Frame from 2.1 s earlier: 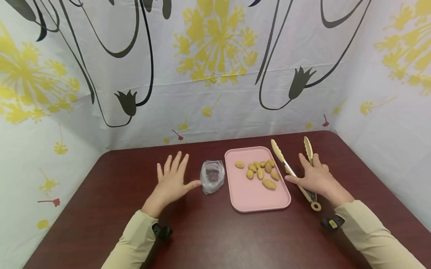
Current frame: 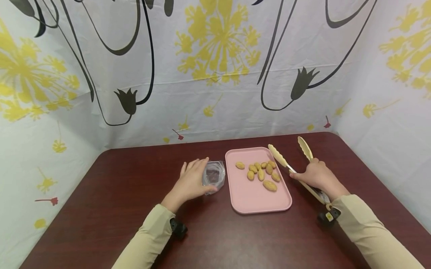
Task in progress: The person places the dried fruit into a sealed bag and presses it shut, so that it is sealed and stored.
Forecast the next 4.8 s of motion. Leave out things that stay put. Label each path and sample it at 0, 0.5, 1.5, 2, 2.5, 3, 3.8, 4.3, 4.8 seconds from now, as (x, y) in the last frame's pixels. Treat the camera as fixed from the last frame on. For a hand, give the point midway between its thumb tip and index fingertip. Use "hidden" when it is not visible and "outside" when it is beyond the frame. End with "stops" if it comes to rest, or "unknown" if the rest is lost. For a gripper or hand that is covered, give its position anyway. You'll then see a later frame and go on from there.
cream and steel tongs: (304, 174) (302, 174) (295, 170) (281, 171) (269, 170) (267, 169) (257, 171) (245, 174) (246, 171)
tan oval nut: (240, 165) (240, 165) (240, 165) (240, 165) (240, 165) (239, 165) (224, 165) (218, 171) (212, 177)
right hand: (307, 171) (305, 172) (296, 169) (281, 169) (268, 176) (267, 175) (258, 176) (249, 178) (250, 176)

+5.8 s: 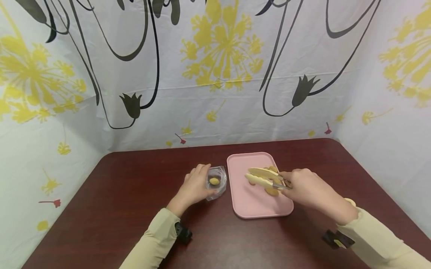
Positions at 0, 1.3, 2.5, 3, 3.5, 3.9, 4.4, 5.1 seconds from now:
cream and steel tongs: (284, 183) (312, 200) (269, 187) (247, 183) (253, 178) (267, 178) (283, 182) (306, 187)
large tan oval nut: (271, 191) (271, 190) (231, 177) (216, 179) (214, 186) stops
right hand: (283, 183) (312, 204) (270, 186) (254, 187) (259, 184) (271, 183) (285, 184) (306, 191)

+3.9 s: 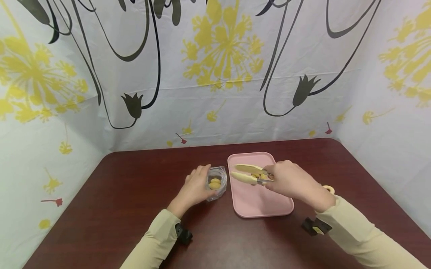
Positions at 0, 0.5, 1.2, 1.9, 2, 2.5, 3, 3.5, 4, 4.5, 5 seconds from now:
cream and steel tongs: (267, 177) (283, 181) (306, 186) (310, 189) (310, 189) (303, 186) (283, 181) (256, 178) (249, 174) (265, 173) (284, 180)
tan oval nut: (277, 180) (277, 180) (277, 180) (278, 179) (278, 179) (270, 177) (249, 172) (225, 171) (222, 174) (219, 177) (219, 177)
right hand: (272, 182) (285, 184) (306, 191) (313, 194) (312, 194) (303, 191) (282, 181) (259, 181) (251, 177) (267, 180) (285, 180)

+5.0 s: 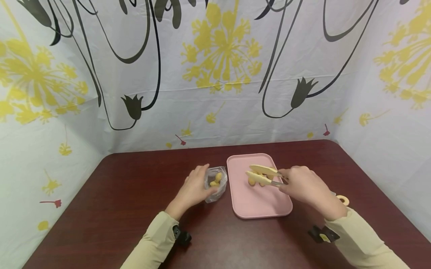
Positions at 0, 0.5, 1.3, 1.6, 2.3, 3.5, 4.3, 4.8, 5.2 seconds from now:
cream and steel tongs: (283, 181) (295, 186) (295, 190) (295, 189) (277, 181) (248, 180) (279, 178) (296, 180) (301, 183)
long tan oval nut: (262, 180) (262, 180) (262, 179) (262, 178) (241, 171) (212, 183) stops
right hand: (283, 181) (292, 190) (296, 193) (296, 193) (278, 184) (252, 183) (282, 180) (297, 185) (303, 188)

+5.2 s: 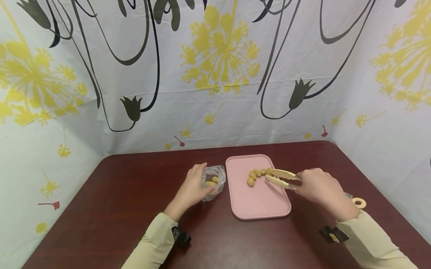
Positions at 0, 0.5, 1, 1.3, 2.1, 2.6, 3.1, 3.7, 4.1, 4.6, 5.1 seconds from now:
cream and steel tongs: (299, 183) (297, 186) (295, 184) (285, 180) (250, 178) (243, 176) (259, 176) (277, 185) (281, 189) (284, 192) (280, 187)
tan oval nut: (269, 176) (267, 176) (264, 174) (254, 172) (220, 172) (215, 176) (210, 179) stops
right hand: (301, 188) (300, 191) (296, 189) (286, 185) (253, 182) (246, 179) (261, 182) (279, 187) (284, 192) (289, 197) (283, 190)

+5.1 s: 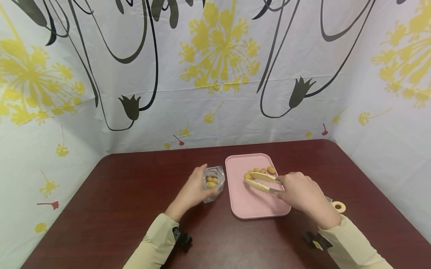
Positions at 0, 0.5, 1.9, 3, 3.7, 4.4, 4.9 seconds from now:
cream and steel tongs: (280, 187) (258, 180) (267, 177) (280, 183) (278, 180) (257, 178) (243, 182)
tan oval nut: (248, 177) (227, 171) (214, 180) (214, 180) (214, 180) (214, 180) hidden
tan oval nut: (252, 173) (252, 173) (252, 173) (252, 174) (248, 172) (224, 170) (211, 176)
right hand: (283, 190) (261, 184) (269, 179) (285, 186) (282, 185) (260, 181) (247, 185)

